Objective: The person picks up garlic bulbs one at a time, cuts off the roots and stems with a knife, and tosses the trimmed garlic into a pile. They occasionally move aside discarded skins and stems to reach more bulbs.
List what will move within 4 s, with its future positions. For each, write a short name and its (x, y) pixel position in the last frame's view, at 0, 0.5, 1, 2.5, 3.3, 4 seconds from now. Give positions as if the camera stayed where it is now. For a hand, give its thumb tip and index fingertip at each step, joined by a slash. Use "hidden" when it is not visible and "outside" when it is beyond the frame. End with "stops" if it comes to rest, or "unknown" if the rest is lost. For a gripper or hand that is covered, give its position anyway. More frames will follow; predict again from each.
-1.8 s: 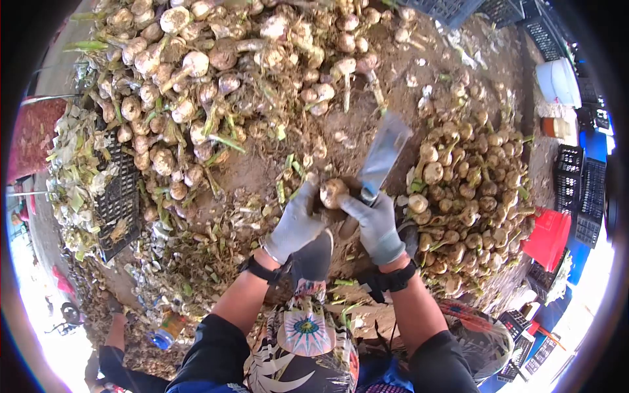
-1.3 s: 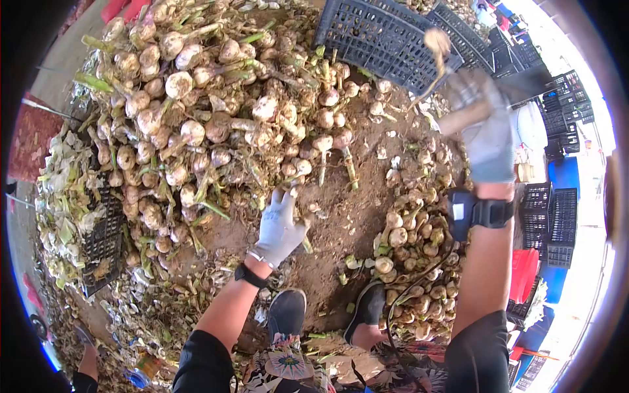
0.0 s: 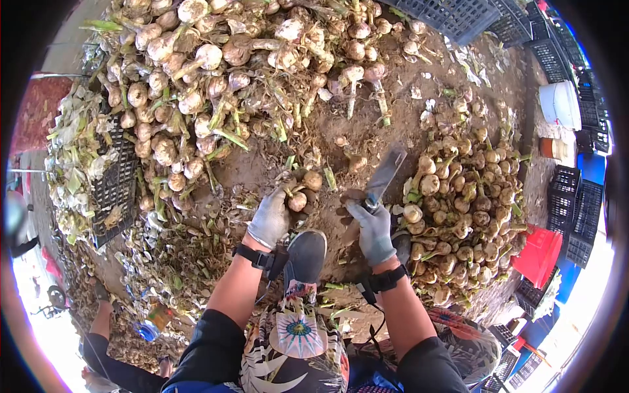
cleaver with wooden handle: (383, 177) (360, 171) (347, 203) (354, 226) (390, 167) (317, 209)
bunch of small garlic bulbs: (303, 191) (317, 193) (286, 181) (267, 193) (340, 185) (321, 193)
left hand: (290, 183)/(305, 174) (316, 207)/(318, 181) (282, 196)/(289, 178) (293, 200)/(289, 191) (344, 202)/(346, 177) (316, 219)/(307, 189)
right hand: (350, 202)/(350, 193) (326, 202)/(328, 182) (338, 209)/(342, 196) (338, 231)/(345, 226) (356, 193)/(354, 184) (345, 222)/(343, 210)

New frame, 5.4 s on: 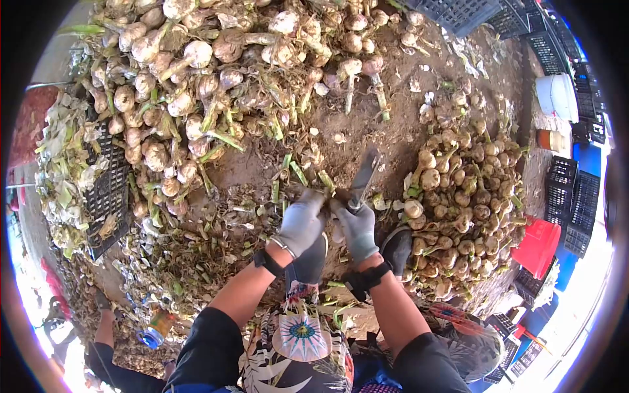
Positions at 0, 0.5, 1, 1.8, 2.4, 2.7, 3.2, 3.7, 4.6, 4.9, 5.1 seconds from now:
cleaver with wooden handle: (364, 179) (324, 186) (388, 164) (321, 32) (368, 165) (376, 164) (370, 178) (348, 162) (294, 235) stops
bunch of small garlic bulbs: (319, 199) (255, 174) hidden hidden hidden hidden hidden hidden hidden hidden hidden
garlic bulb: hidden hidden hidden hidden (310, 182) (310, 183) (267, 186) (317, 200) (307, 208) (304, 212) (300, 217)
left hand: (319, 206)/(322, 198) (258, 178)/(260, 169) (319, 161)/(318, 144) (282, 74)/(267, 60) (277, 195)/(279, 182) (275, 208)/(263, 190) (281, 184)/(264, 180) (308, 210)/(298, 188) (305, 233)/(294, 199) (305, 234)/(295, 205) (305, 242)/(299, 212)
right hand: (336, 203)/(338, 194) (314, 200)/(323, 186) (358, 185)/(357, 182) (307, 72)/(311, 65) (334, 190)/(329, 181) (337, 195)/(332, 183) (340, 207)/(340, 199) (322, 195)/(323, 185) (340, 237)/(331, 219) (340, 237)/(331, 222) (338, 234)/(331, 224)

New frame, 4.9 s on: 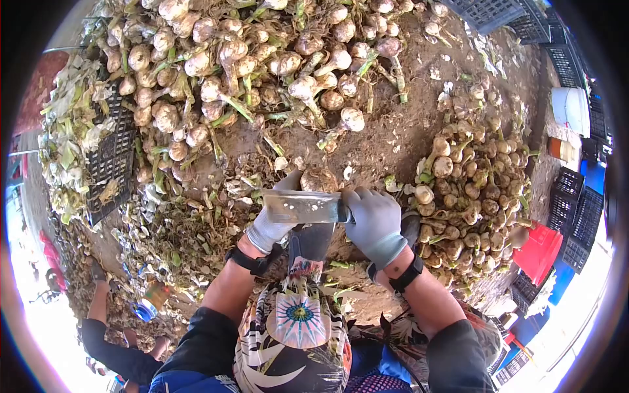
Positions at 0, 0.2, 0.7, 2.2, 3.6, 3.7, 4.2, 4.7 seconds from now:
cleaver with wooden handle: (305, 207) (307, 208) (323, 172) (323, 186) (376, 166) (401, 173) (394, 123) (392, 139)
garlic bulb: (318, 182) (315, 186) (304, 184) hidden hidden hidden hidden hidden
garlic bulb: (352, 120) (352, 120) (352, 120) (334, 169) (454, 180) hidden hidden hidden
garlic bulb: (303, 88) (303, 88) (303, 88) (303, 88) (303, 88) (308, 99) (337, 163) (336, 176)
left hand: (318, 204)/(309, 175) (318, 211)/(313, 181) (317, 222)/(327, 208) (327, 196)/(318, 158) (421, 212)/(431, 185) (365, 123)/(346, 96) (342, 181)/(337, 150) (345, 199)/(343, 156)
right hand: (353, 211)/(345, 195) (351, 208)/(345, 197) (343, 203)/(344, 187) (362, 199)/(361, 184) (369, 211)/(370, 204) (379, 206)/(379, 200) (356, 163)/(354, 151) (354, 180)/(355, 170)

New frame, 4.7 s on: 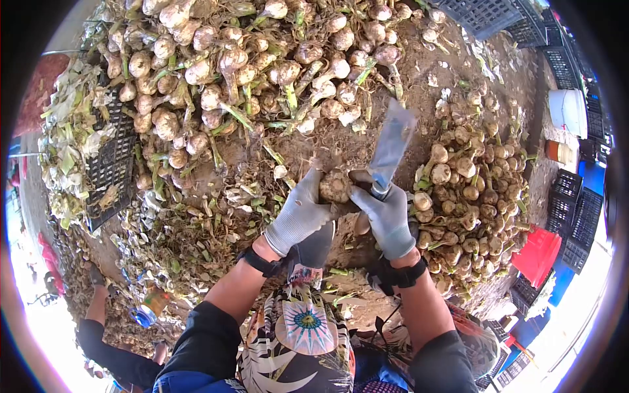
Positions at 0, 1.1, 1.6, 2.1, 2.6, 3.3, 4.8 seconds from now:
cleaver with wooden handle: (390, 147) (349, 188) (398, 179) (390, 140) (320, 196) (380, 214) (313, 198)
garlic bulb: (331, 109) (331, 109) (330, 107) (337, 172) (325, 176) (305, 185) hidden
garlic bulb: hidden hidden hidden (297, 154) (297, 154) (297, 154) (320, 188)
left hand: (344, 207)/(342, 165) (327, 222)/(333, 214) (344, 118)/(320, 99) (333, 191)/(334, 166) (318, 204)/(309, 167) (318, 214)/(329, 208) (320, 220)/(313, 179)
right hand: (353, 189)/(354, 179) (351, 213)/(350, 200) (370, 210)/(372, 205) (354, 177)/(354, 165) (357, 207)/(353, 189) (367, 220)/(369, 213) (350, 214)/(352, 202)

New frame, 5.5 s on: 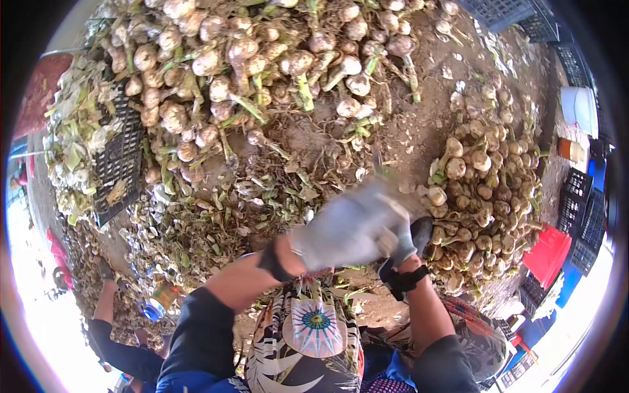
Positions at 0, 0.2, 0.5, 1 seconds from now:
cleaver with wooden handle: (379, 169) (390, 177) (383, 163) (369, 147)
small garlic bulb: (257, 138) (257, 138) (268, 136) (328, 174)
left hand: (382, 227)/(402, 209) (337, 159)/(327, 141) (277, 141)/(269, 134) (334, 192)/(338, 178)
right hand: (374, 214)/(375, 206) (377, 210)/(378, 200) (364, 196)/(365, 189) (348, 189)/(350, 173)

